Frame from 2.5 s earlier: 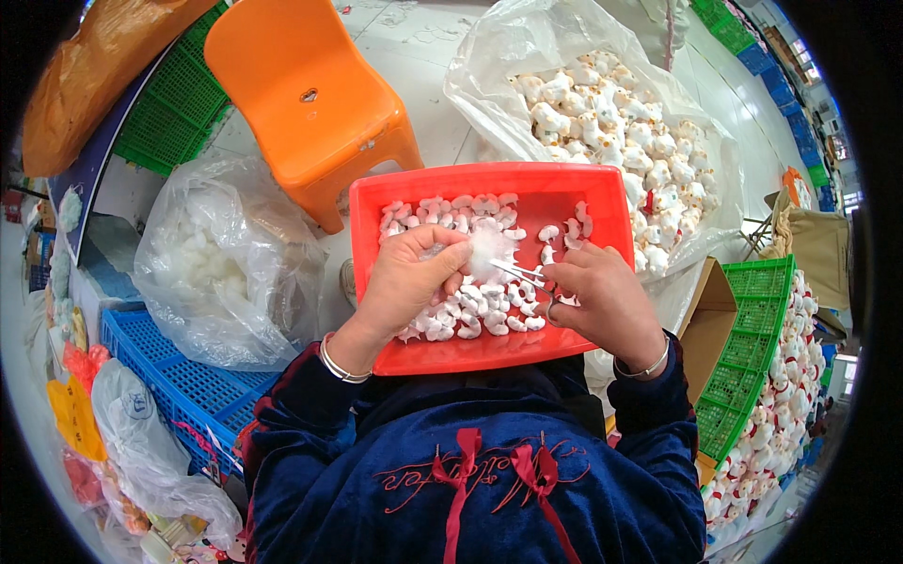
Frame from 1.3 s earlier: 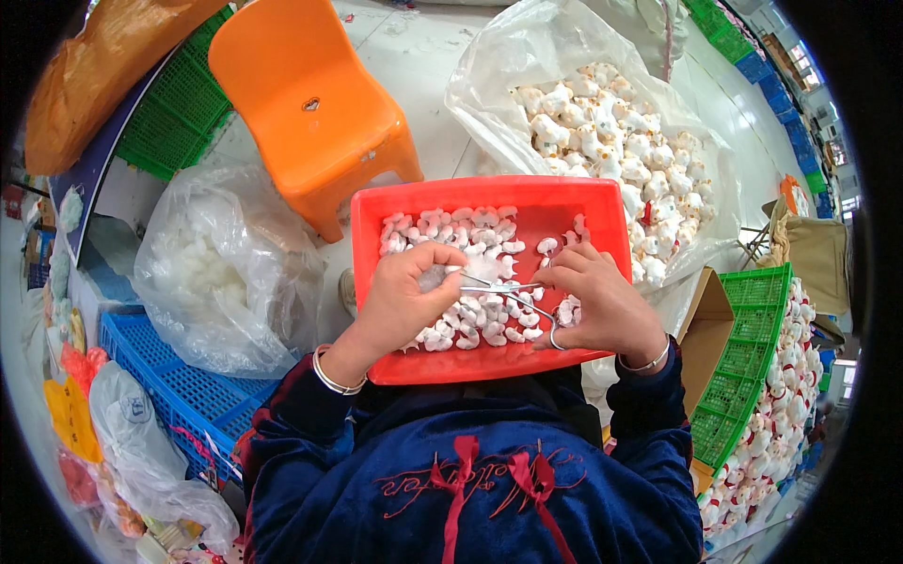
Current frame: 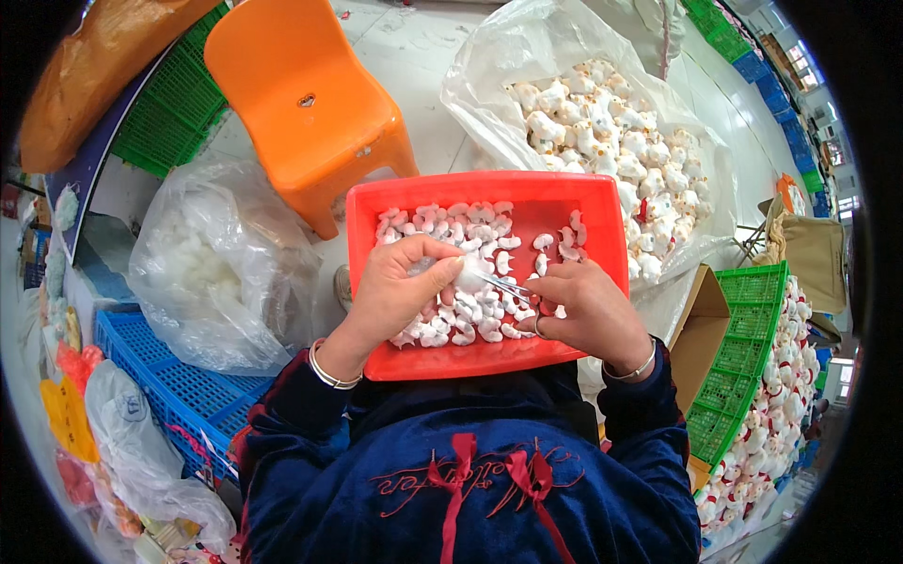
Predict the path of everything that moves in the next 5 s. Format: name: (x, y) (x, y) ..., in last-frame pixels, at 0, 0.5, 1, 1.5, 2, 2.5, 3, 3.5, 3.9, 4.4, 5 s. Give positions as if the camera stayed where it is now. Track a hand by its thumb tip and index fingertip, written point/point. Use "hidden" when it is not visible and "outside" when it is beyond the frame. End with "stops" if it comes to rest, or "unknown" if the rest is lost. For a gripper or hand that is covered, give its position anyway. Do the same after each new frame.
metal forceps: (508, 289) (505, 275) (516, 273) (503, 280) (497, 279) (504, 285) (500, 281) (496, 281) (496, 284) (500, 277) (462, 296)
small white fabric piece: (463, 265) (449, 260) (442, 262) (458, 261) (443, 263) (459, 266) (457, 264) (440, 255) (454, 263) (444, 257) (442, 232)
tuft of white stuffing: (474, 274) (465, 261) (460, 265) (470, 267) (460, 272) (469, 274) (465, 270) (454, 259) (461, 270) (452, 260) (448, 235)
left hand: (455, 268)/(459, 267) (446, 254)/(445, 255) (445, 264)/(446, 257) (452, 267)/(458, 262) (443, 267)/(447, 256) (454, 266)/(457, 262) (451, 264)/(452, 262) (437, 252)/(440, 250) (452, 265)/(454, 262) (445, 259)/(447, 252) (431, 237)/(432, 224)
right hand: (529, 327)/(531, 300) (543, 314)/(539, 274) (543, 325)/(543, 272) (533, 318)/(530, 287) (534, 325)/(532, 277) (538, 323)/(530, 287) (536, 323)/(526, 289) (515, 317)/(517, 261) (528, 325)/(520, 287) (525, 325)/(524, 287) (444, 344)/(450, 338)

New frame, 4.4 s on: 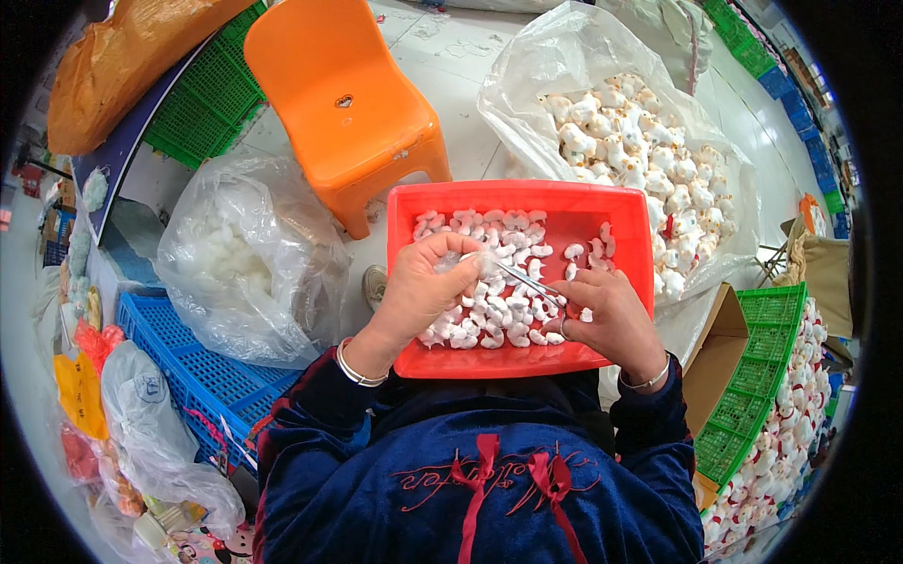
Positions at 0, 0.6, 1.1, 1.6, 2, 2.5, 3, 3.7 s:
metal forceps: (531, 283) (494, 299) (503, 269) (500, 259) (503, 264) (502, 267) (512, 269) (513, 268)
small white fabric piece: (478, 261) (480, 236) (471, 228) (455, 225) (471, 221) (461, 227) (472, 235) (465, 247)
tuft of white stuffing: (487, 264) (485, 239) (478, 230) hidden hidden hidden hidden hidden
left hand: (480, 262)/(482, 256) (468, 240)/(470, 227) (468, 239)/(474, 229) (454, 237)/(456, 227) (469, 237)/(476, 229) (458, 241)/(467, 223) (470, 252)/(482, 236) (465, 249)/(471, 236)
right hand: (552, 331)/(553, 294) (475, 344)/(480, 339) (505, 318)/(518, 283) (526, 309)/(535, 264) (509, 312)/(518, 281) (525, 322)/(532, 277) (529, 316)/(530, 281) (550, 321)/(552, 275)

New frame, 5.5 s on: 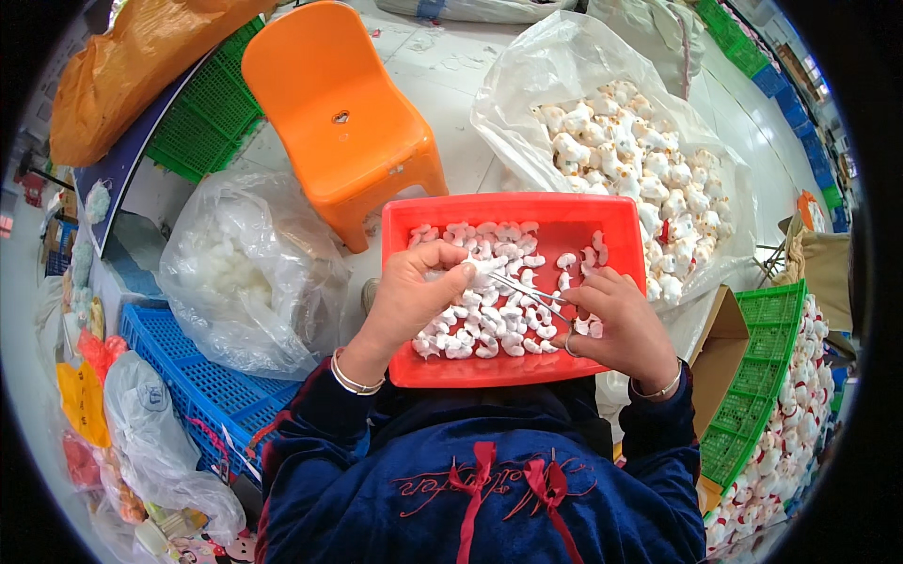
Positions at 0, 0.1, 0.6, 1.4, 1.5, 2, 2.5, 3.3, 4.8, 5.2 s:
small white fabric piece: (474, 269) (476, 270) (486, 284) (488, 278) (487, 278) (481, 269) (471, 260) (471, 263) (483, 283) (476, 278)
left hand: (467, 269)/(470, 265) (468, 271)/(475, 265) (485, 283)/(489, 280) (486, 275)/(487, 275) (486, 275)/(488, 275) (484, 282)/(496, 268) (477, 273)/(486, 262) (480, 276)/(488, 263) (480, 285)/(485, 279) (466, 271)/(468, 277)
right hand: (570, 339)/(566, 306) (568, 336)/(563, 305) (561, 345)/(554, 313) (564, 336)/(560, 308) (559, 338)/(554, 310) (543, 353)/(545, 320) (550, 334)/(552, 288) (536, 340)/(536, 306) (557, 338)/(556, 308) (568, 331)/(565, 288)

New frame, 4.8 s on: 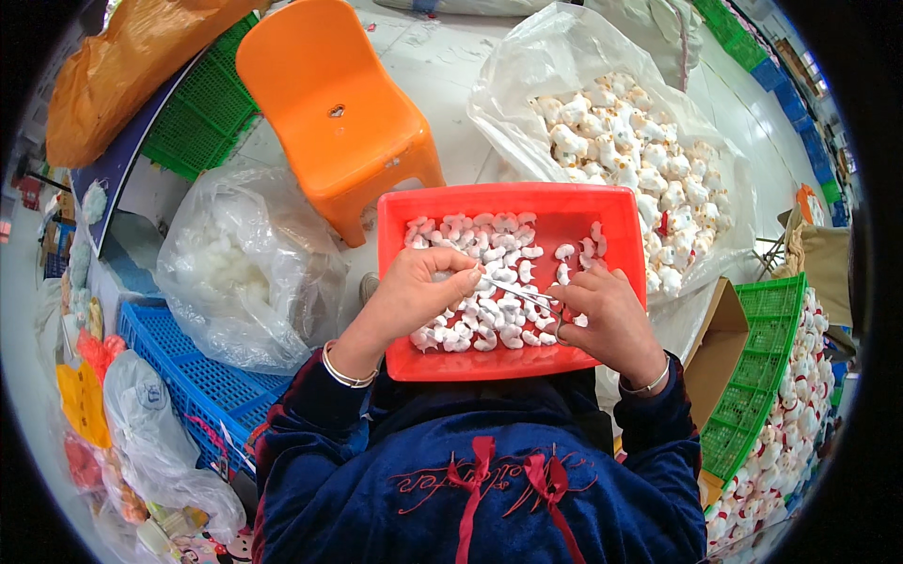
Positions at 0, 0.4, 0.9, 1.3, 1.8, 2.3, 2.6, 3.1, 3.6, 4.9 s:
metal forceps: (522, 292) (530, 282) (519, 293) (523, 286) (519, 295) (528, 292) (531, 287) (498, 302) (497, 303) (623, 243)
small white fabric piece: (480, 275) (473, 270) (483, 278) (476, 274) (481, 280) (481, 276) (471, 267) (473, 250) (464, 253) hidden
left hand: (476, 277)/(483, 271) (463, 263)/(465, 269) (475, 273)/(479, 276) (469, 270)/(474, 267) (478, 290)/(485, 272) (471, 286)/(477, 280) (466, 273)/(470, 272) (468, 262)/(472, 257) (462, 261)/(469, 253) (448, 275)/(455, 262)
right hand: (555, 330)/(555, 300) (567, 323)/(564, 279) (562, 331)/(555, 302) (566, 328)/(563, 287) (556, 334)/(552, 306) (567, 324)/(564, 296) (558, 329)/(563, 297) (494, 356)/(517, 345) (494, 362)/(517, 348) (617, 296)/(637, 272)

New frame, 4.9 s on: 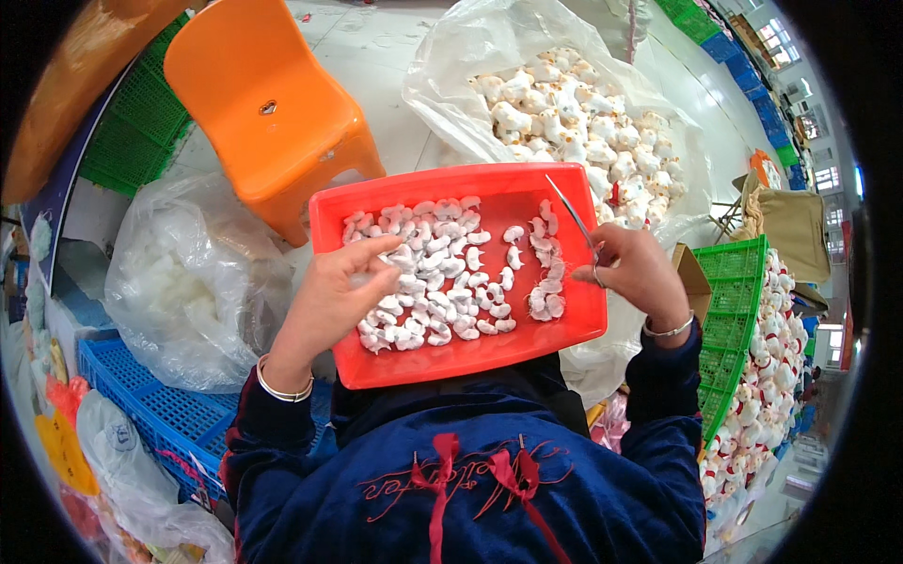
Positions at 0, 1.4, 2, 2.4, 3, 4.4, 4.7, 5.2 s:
metal forceps: (576, 220) (503, 266) (481, 275) (483, 274) (480, 274) (484, 301) (486, 302) (479, 297)
small white fabric piece: hidden (449, 264) (422, 262) (427, 264) (420, 259) (439, 289) (438, 287) (431, 282)
left hand: (391, 273)/(397, 257) (437, 277)/(437, 258) (418, 262)/(422, 262) (421, 263)/(424, 267) (409, 260)/(419, 267) (418, 284)/(429, 280) (422, 283)/(424, 284) (413, 278)/(419, 274)
right hand: (574, 276)/(593, 248) (569, 290)/(565, 274) (538, 306)/(531, 281) (529, 319)/(523, 282) (525, 315)/(523, 286) (515, 355)/(502, 308) (515, 362)/(499, 308) (507, 348)/(496, 296)

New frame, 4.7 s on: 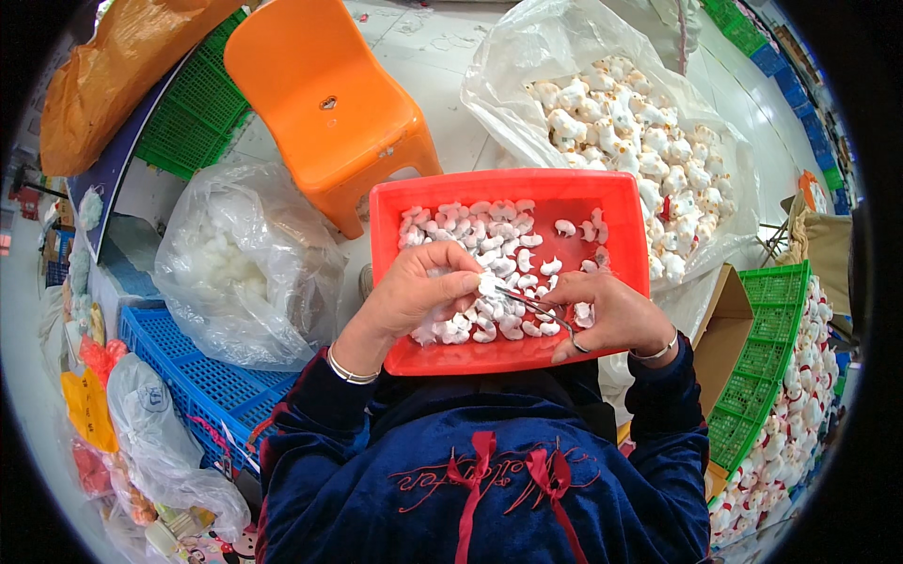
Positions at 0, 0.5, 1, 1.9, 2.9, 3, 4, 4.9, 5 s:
metal forceps: (532, 303) (526, 298) (527, 315) (555, 291) (539, 311) (544, 301) (544, 298) (526, 296) (525, 298)
small white fabric piece: (487, 283) (481, 278) (482, 301) hidden (486, 299) (473, 283) (501, 268) (490, 268) (490, 268)
left hand: (472, 278)/(474, 279) (464, 273)/(470, 270) (472, 300)/(472, 292) (444, 259)/(450, 250) (478, 289)/(477, 293) (471, 269)/(463, 291) (492, 275)/(477, 295) (476, 260)/(485, 271) (476, 263)/(485, 273)
right hand: (554, 364)/(544, 310) (548, 350)/(543, 299) (556, 367)/(542, 311) (583, 335)/(589, 309) (580, 348)/(584, 326) (587, 339)/(590, 318) (596, 313)/(593, 297) (553, 346)/(561, 320) (552, 347)/(562, 321)

